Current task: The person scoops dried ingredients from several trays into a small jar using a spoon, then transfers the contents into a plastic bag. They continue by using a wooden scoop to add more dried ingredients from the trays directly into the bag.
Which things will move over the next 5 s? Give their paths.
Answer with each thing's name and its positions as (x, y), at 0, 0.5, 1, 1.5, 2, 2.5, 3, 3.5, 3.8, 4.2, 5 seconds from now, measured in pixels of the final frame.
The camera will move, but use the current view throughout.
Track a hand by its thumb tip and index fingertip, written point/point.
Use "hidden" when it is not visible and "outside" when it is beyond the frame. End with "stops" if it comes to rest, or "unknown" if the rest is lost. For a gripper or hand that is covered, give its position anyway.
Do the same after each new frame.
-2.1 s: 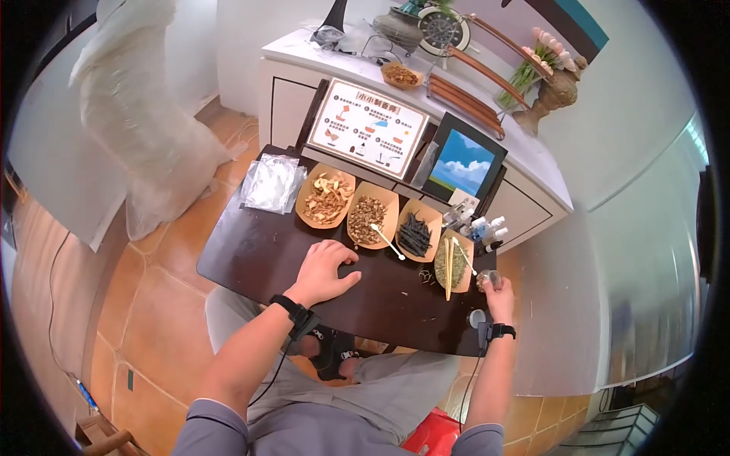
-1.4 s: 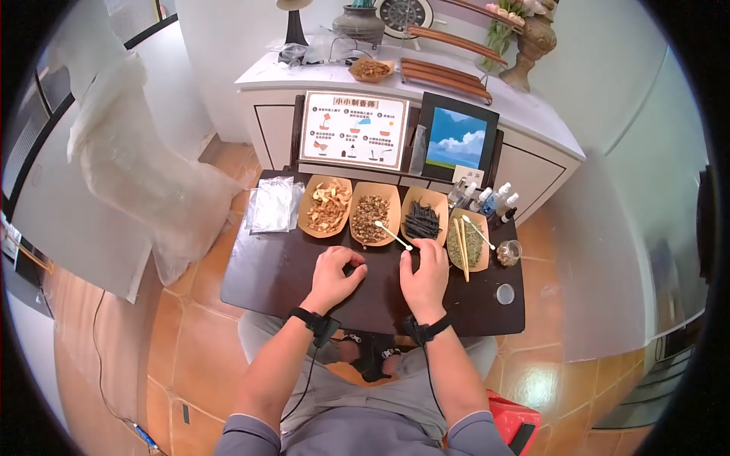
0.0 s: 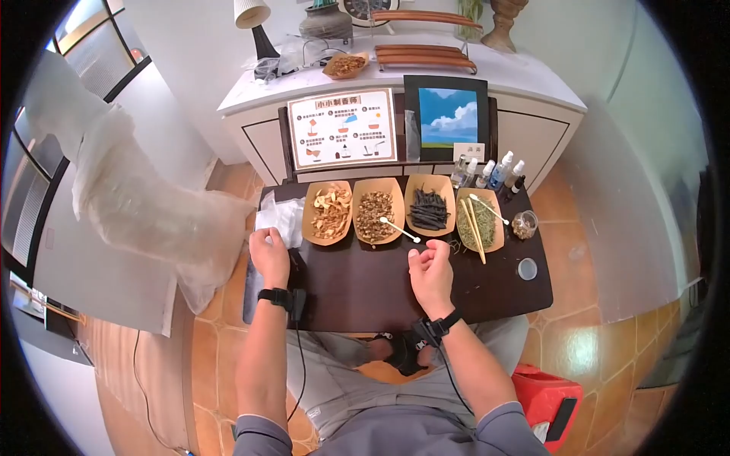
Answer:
clear plastic zip bag: (277, 220) (361, 228) (392, 281) (387, 298) (382, 296) (385, 289) (384, 293) (391, 298) (390, 292) (393, 282) (368, 309)
left hand: (274, 229)/(270, 233) (352, 263)/(348, 261) (379, 260)/(385, 250) (388, 282)/(383, 286) (385, 282)/(378, 287) (391, 279)/(385, 287) (383, 286)/(384, 293) (387, 288)/(385, 297) (378, 295)/(369, 299) (383, 287)/(376, 293) (352, 278)/(349, 257)
right hand: (411, 252)/(427, 244) (362, 257)/(368, 255) (391, 278)/(393, 289) (411, 267)/(409, 265) (398, 286)/(402, 286) (387, 291)/(393, 287) (391, 291)/(394, 286) (394, 293)/(399, 294) (413, 285)/(419, 286) (403, 297)/(402, 288) (414, 307)/(409, 306)

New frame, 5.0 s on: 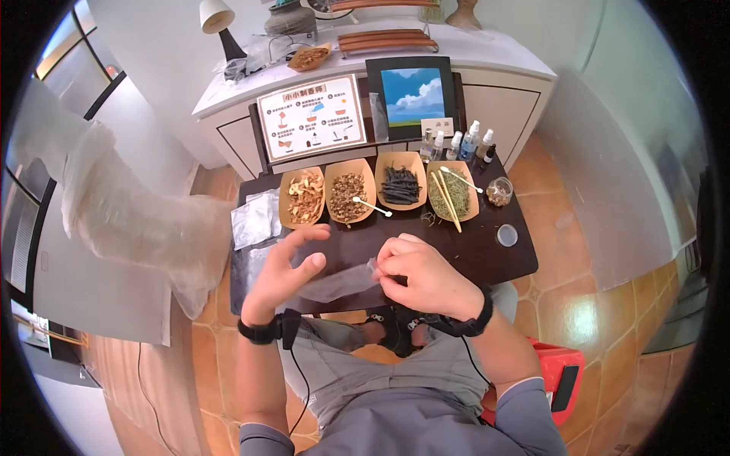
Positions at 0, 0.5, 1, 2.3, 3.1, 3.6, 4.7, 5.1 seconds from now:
clear plastic zip bag: (340, 282) (356, 308) (348, 317) (340, 295) (318, 284) (313, 270) (308, 247) (301, 248)
left hand: (322, 253)/(319, 234) (352, 303)/(391, 285) (364, 321)/(386, 296) (365, 304)/(364, 271) (348, 299)/(353, 266) (325, 282)/(339, 257) (291, 231)/(295, 215) (289, 234)/(283, 213)
right hand: (385, 276)/(381, 275) (378, 283)/(373, 278) (378, 311)/(383, 307) (361, 280)/(353, 266) (331, 276)/(332, 267) (371, 233)/(371, 223) (308, 244)/(316, 242) (307, 243)/(312, 249)

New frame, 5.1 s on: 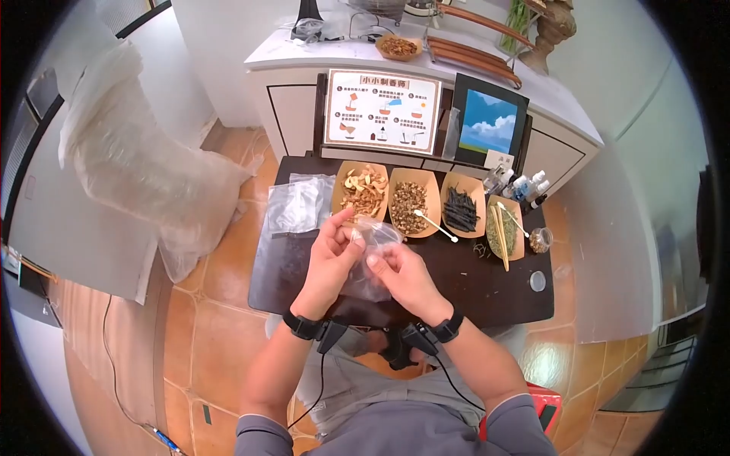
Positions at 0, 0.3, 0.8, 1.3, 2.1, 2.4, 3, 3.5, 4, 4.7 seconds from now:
clear plastic zip bag: (372, 258) (369, 244) (354, 224) (313, 199) stops
translucent white sachet bag: (294, 206) (294, 206) (298, 204) (287, 177) (316, 177) (389, 205) (514, 280) (493, 283) (448, 289) (437, 285)
left hand: (359, 238)/(351, 210) (311, 230)/(298, 194) (291, 231)/(292, 204) (280, 213)/(273, 182) (305, 204)/(296, 174) (345, 242)/(343, 200) (436, 289)/(446, 258) (424, 295)/(436, 261) (374, 245)/(402, 246) (391, 260)/(416, 274)
right hand: (377, 253)/(378, 260) (381, 251)/(384, 260) (366, 227)/(367, 236) (315, 205)/(323, 210) (378, 247)/(380, 237) (423, 256)/(426, 235) (480, 294)/(490, 275) (461, 296)/(461, 287) (446, 311)/(448, 311) (427, 286)/(422, 289)

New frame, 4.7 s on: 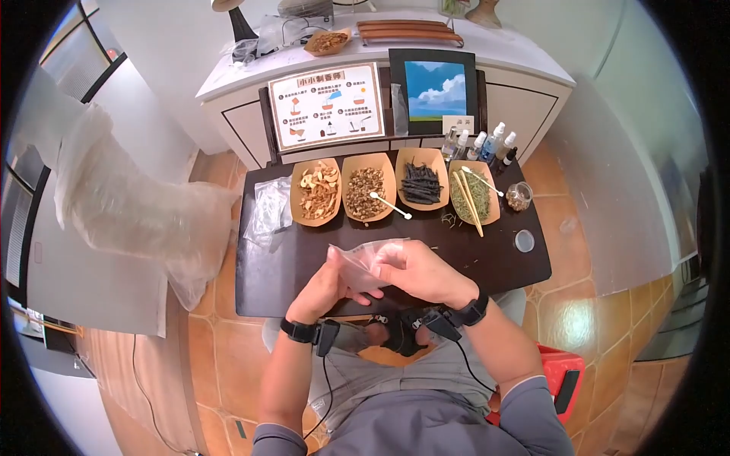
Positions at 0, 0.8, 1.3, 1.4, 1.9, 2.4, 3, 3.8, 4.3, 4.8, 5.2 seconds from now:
translucent white sachet bag: (367, 264) (340, 263) (332, 256) (331, 252) (312, 258) (329, 238) (320, 240) (307, 238) stops
wooden tongs: (470, 203) (470, 203) (470, 203) (470, 203) (470, 203) (470, 203) (470, 203) (469, 197) (476, 190) (392, 195) (338, 200)
left hand: (335, 248)/(376, 257) (320, 280)/(360, 264) (291, 248)/(346, 253) (281, 250)/(340, 249) (276, 246)/(316, 230) (311, 243)/(307, 220) (332, 264)/(299, 217) (325, 259)/(289, 222) (321, 258)/(283, 225) stops
right hand: (374, 267)/(373, 271) (367, 261)/(362, 240) (348, 253)/(351, 253) (344, 247)/(342, 243) (327, 259)/(320, 234) (342, 241)/(336, 221) (378, 222)/(374, 203) (476, 220)/(488, 217) (494, 209)/(495, 207) (417, 213)/(418, 205) (363, 214)/(363, 213)

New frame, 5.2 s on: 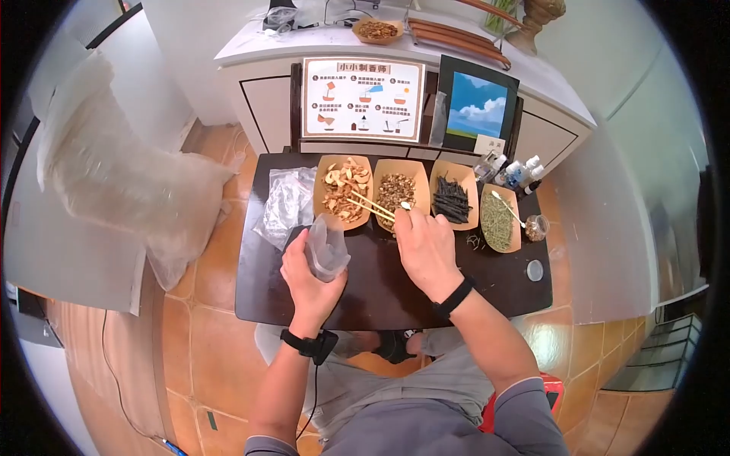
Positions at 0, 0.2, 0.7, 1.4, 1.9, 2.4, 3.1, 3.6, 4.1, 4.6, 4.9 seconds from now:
wooden tongs: (378, 209) (378, 208) (382, 206) (364, 240) (388, 210) (382, 209) (379, 213) (374, 232) (389, 203) (376, 210) (384, 205)
right hand: (403, 228)/(404, 227) (402, 225)/(403, 223) (401, 223)/(402, 222) (397, 254)/(397, 250) (407, 221)/(412, 229) (398, 228)/(399, 232) (392, 219)/(404, 230) (391, 244)/(399, 251) (403, 211)/(412, 217) (390, 216)/(400, 221) (401, 215)/(408, 225)

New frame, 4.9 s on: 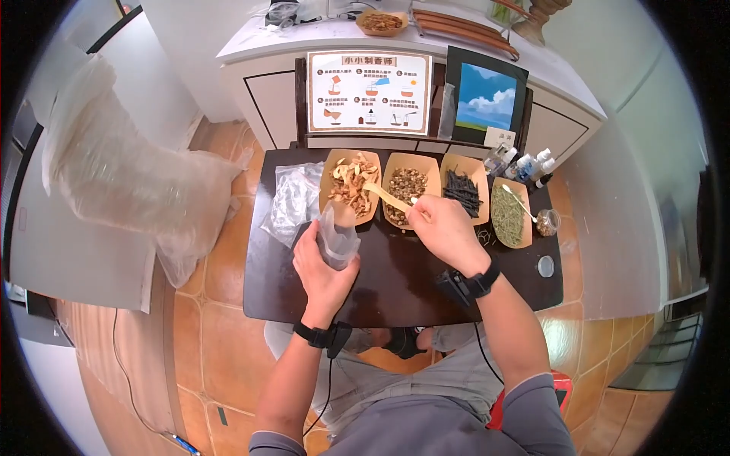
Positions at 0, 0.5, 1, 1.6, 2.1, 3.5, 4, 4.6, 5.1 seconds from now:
wooden tongs: (392, 201) (389, 200) (391, 200) (366, 241) (393, 210) (389, 207) (393, 206) (377, 201) (379, 210)
right hand: (410, 211)/(417, 221) (398, 204)/(412, 215) (406, 207)/(413, 215) (382, 255)/(388, 254) (410, 222)/(418, 227) (404, 213)/(412, 220) (405, 216)/(416, 221) (387, 213)/(397, 215) (400, 226)/(411, 232)

